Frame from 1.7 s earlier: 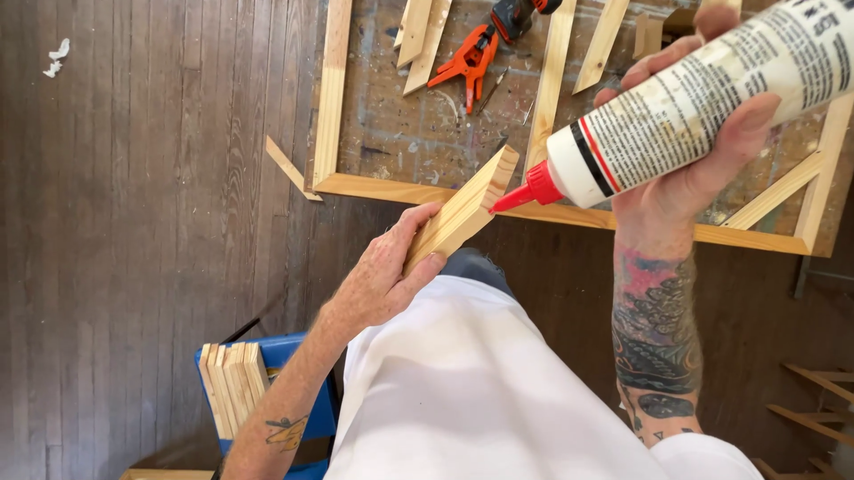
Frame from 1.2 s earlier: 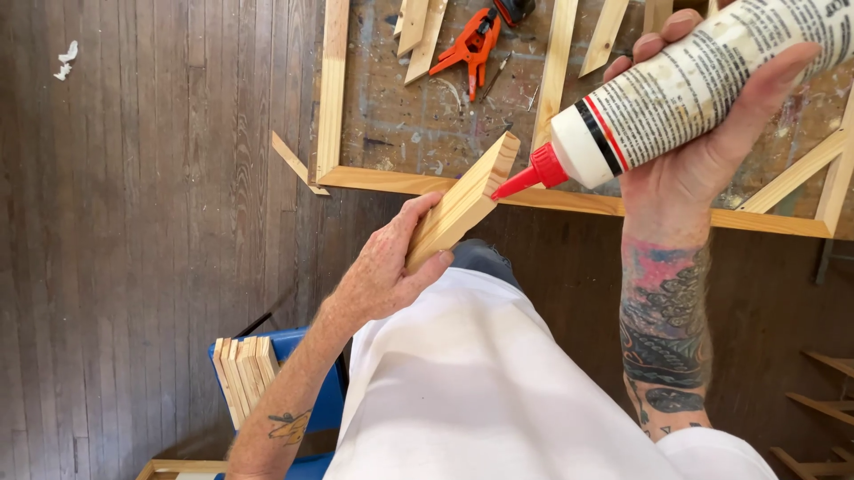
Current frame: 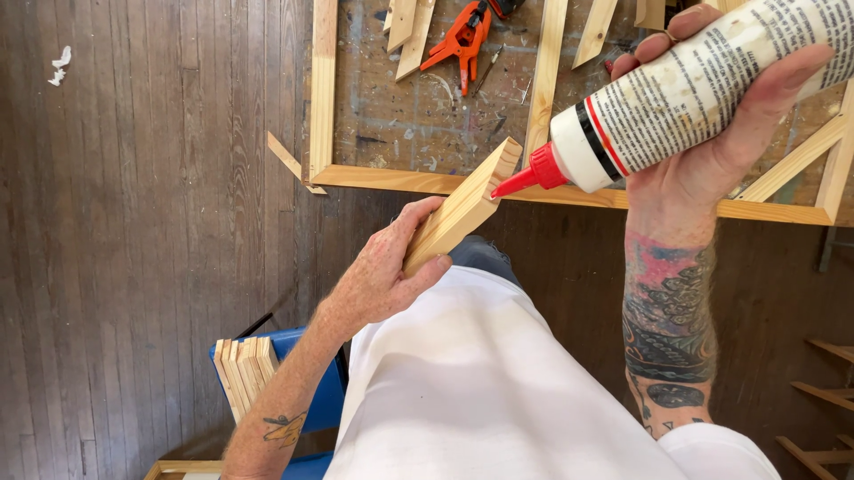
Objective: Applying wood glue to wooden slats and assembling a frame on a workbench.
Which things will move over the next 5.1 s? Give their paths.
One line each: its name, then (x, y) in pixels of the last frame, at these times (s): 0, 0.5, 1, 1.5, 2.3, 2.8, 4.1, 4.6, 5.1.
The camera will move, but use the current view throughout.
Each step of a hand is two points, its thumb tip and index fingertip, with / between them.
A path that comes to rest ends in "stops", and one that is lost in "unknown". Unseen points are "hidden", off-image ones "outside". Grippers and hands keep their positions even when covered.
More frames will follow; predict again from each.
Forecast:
mitered pine slat: (456, 213) (455, 215) (448, 215) (383, 173) (449, 109) (455, 107) (436, 60) (473, 61) (478, 48)
white glue bottle with red nozzle: (694, 93) (698, 90) (700, 72) (731, 75) (666, 165) (670, 165) (669, 109) (646, 130) (645, 120)
left hand: (445, 263)/(444, 207) (444, 264)/(444, 208) (437, 262)/(437, 210) (383, 109)/(397, 94) (428, 30)/(437, 45) (435, 29)/(439, 41) outside outside outside
right hand: (807, 71)/(688, 39) (817, 72)/(696, 43) (795, 55)/(686, 19) outside (790, 219)/(720, 70) (782, 231)/(693, 79) (646, 122)/(672, 98) (640, 134)/(645, 132) (616, 122)/(624, 122)

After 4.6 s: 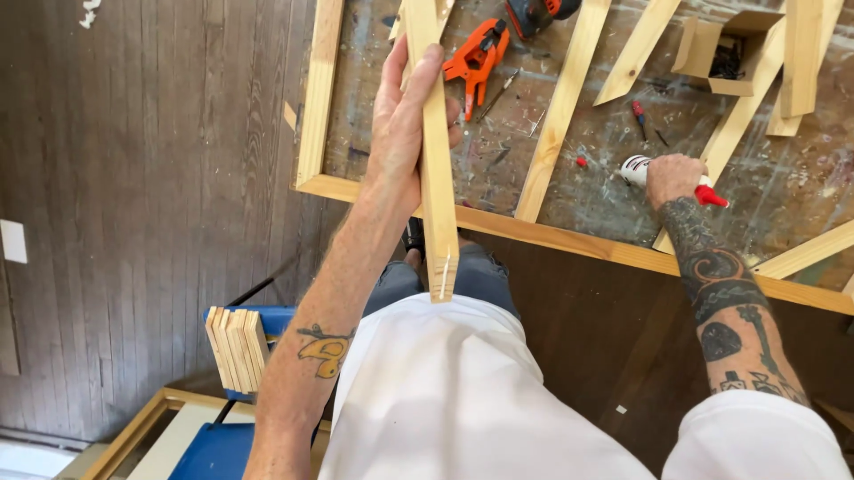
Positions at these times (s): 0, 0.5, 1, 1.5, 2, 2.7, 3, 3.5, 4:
mitered pine slat: (432, 140) (435, 131) (411, 123) (392, 244) (383, 256) (373, 278) (365, 289) (361, 274) (362, 266)
white glue bottle with red nozzle: (667, 177) (664, 173) (662, 207) stops
left hand: (434, 55)/(411, 26) (444, 68)/(416, 18) (424, 176)/(402, 48) (377, 301)/(392, 201) (371, 313)/(384, 211) (357, 336)/(377, 235) (353, 338)/(375, 237) (348, 328)/(368, 228) (348, 322)/(366, 220)
right hand: (660, 180)/(667, 178) (632, 167)/(642, 168) (525, 204)/(525, 180) (521, 362)/(511, 176) (440, 376)/(428, 243) (483, 310)/(418, 251) (470, 301)/(433, 220) (509, 236)/(438, 197) (479, 264)/(429, 201)

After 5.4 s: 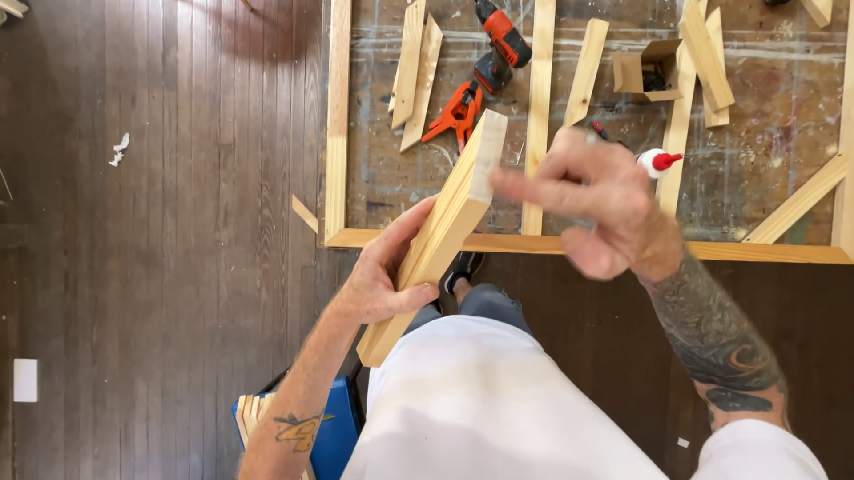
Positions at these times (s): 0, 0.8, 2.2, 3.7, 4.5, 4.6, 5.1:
mitered pine slat: (434, 240) (435, 244) (453, 169) (476, 168) (474, 165) (477, 163) (465, 157)
left hand: (435, 287)/(433, 202) (430, 292)/(430, 205) (451, 114)/(453, 112) (468, 101)/(469, 101) (468, 103)/(468, 100) (469, 102)/(469, 99) (455, 95)/(461, 92)
right hand: (560, 237)/(499, 192) (557, 200)/(506, 138) (534, 304)/(513, 216) (547, 343)/(495, 282) (543, 308)/(489, 258) (550, 288)/(498, 220) (536, 290)/(491, 229)

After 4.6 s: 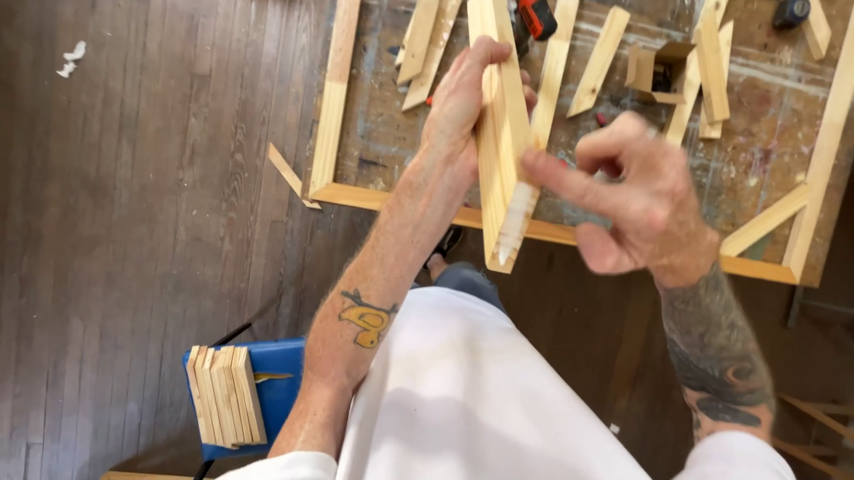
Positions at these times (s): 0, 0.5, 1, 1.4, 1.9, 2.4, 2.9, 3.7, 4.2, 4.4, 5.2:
mitered pine slat: (502, 123) (487, 115) (484, 116) (487, 118) (484, 116) (483, 115) (474, 115) (481, 114) (370, 53) (317, 68) (309, 57)
left hand: (510, 52)/(504, 52) (494, 42)/(493, 44) (490, 42)/(490, 46) (491, 41)/(493, 46) (487, 40)/(483, 45) (487, 41)/(488, 47) (480, 39)/(483, 44) (486, 41)/(491, 51) (376, 1)/(355, 4) (318, 19)/(299, 26) (312, 10)/(299, 19)
right hand: (575, 255)/(529, 180) (557, 257)/(517, 189) (564, 265)/(519, 193) (556, 287)/(504, 241) (549, 292)/(497, 233) (547, 312)/(494, 245) (541, 314)/(488, 273) (544, 261)/(491, 213) (531, 251)/(595, 178) (499, 220)/(571, 137) (552, 231)/(563, 128)

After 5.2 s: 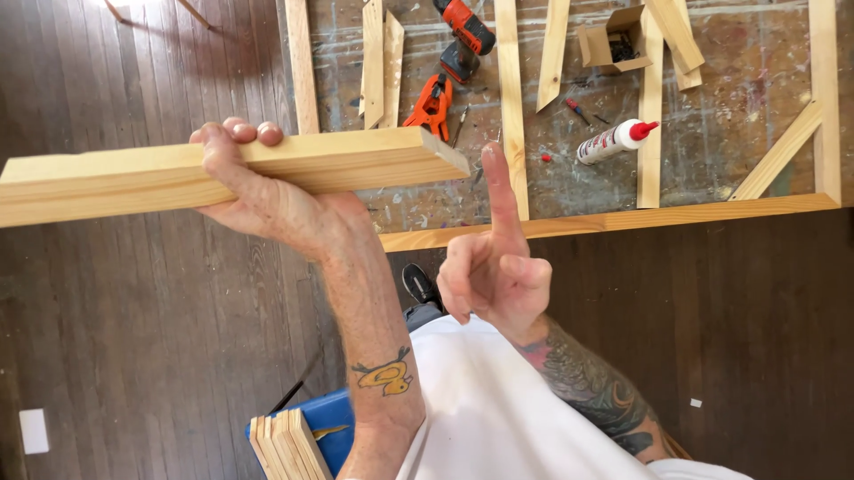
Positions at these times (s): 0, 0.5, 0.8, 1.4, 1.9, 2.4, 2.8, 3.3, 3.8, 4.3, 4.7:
mitered pine slat: (233, 173) (203, 179) (210, 183) (261, 199) (316, 181) (418, 204) (363, 222) (302, 218) (296, 215) (282, 215) (278, 226)
left hand: (221, 137)/(216, 145) (196, 136)/(191, 148) (209, 132)/(177, 159) (268, 172)/(254, 171) (340, 188)/(307, 142) (437, 220)/(426, 183) (383, 239)/(382, 200) (318, 242)/(331, 204) (304, 238)/(320, 200) (295, 236)/(308, 199) (290, 249)/(303, 214)
right hand: (502, 260)/(496, 153) (457, 269)/(479, 185) (439, 267)/(430, 193) (543, 267)/(524, 252) (525, 255)/(498, 267) (568, 239)/(553, 224) (552, 237)/(549, 244) (523, 265)/(499, 289) (520, 298)/(513, 295) (502, 304)/(485, 307) (433, 399)/(436, 397)

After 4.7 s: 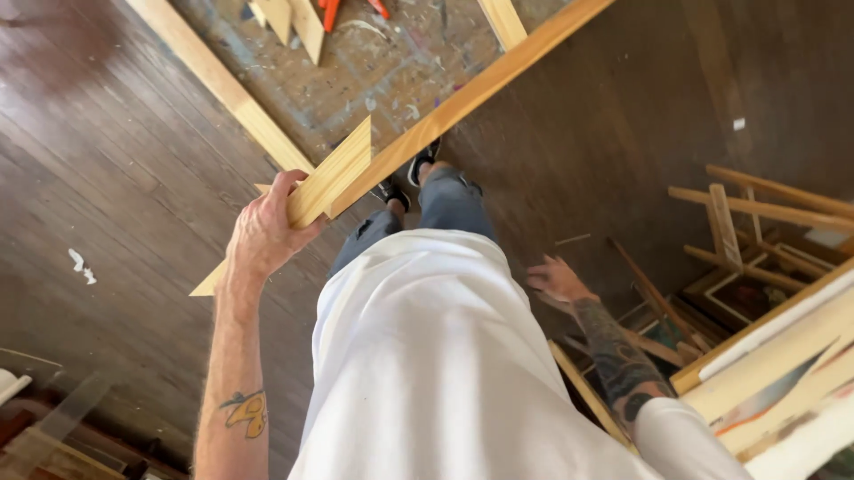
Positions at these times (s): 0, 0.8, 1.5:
mitered pine slat: (288, 211) (352, 122) (367, 98)
left hand: (317, 226)/(303, 182) (388, 134)/(395, 109) (331, 172)/(291, 170)
right hand: (521, 268)/(520, 264) (422, 149)/(402, 101) (421, 128)/(405, 88)

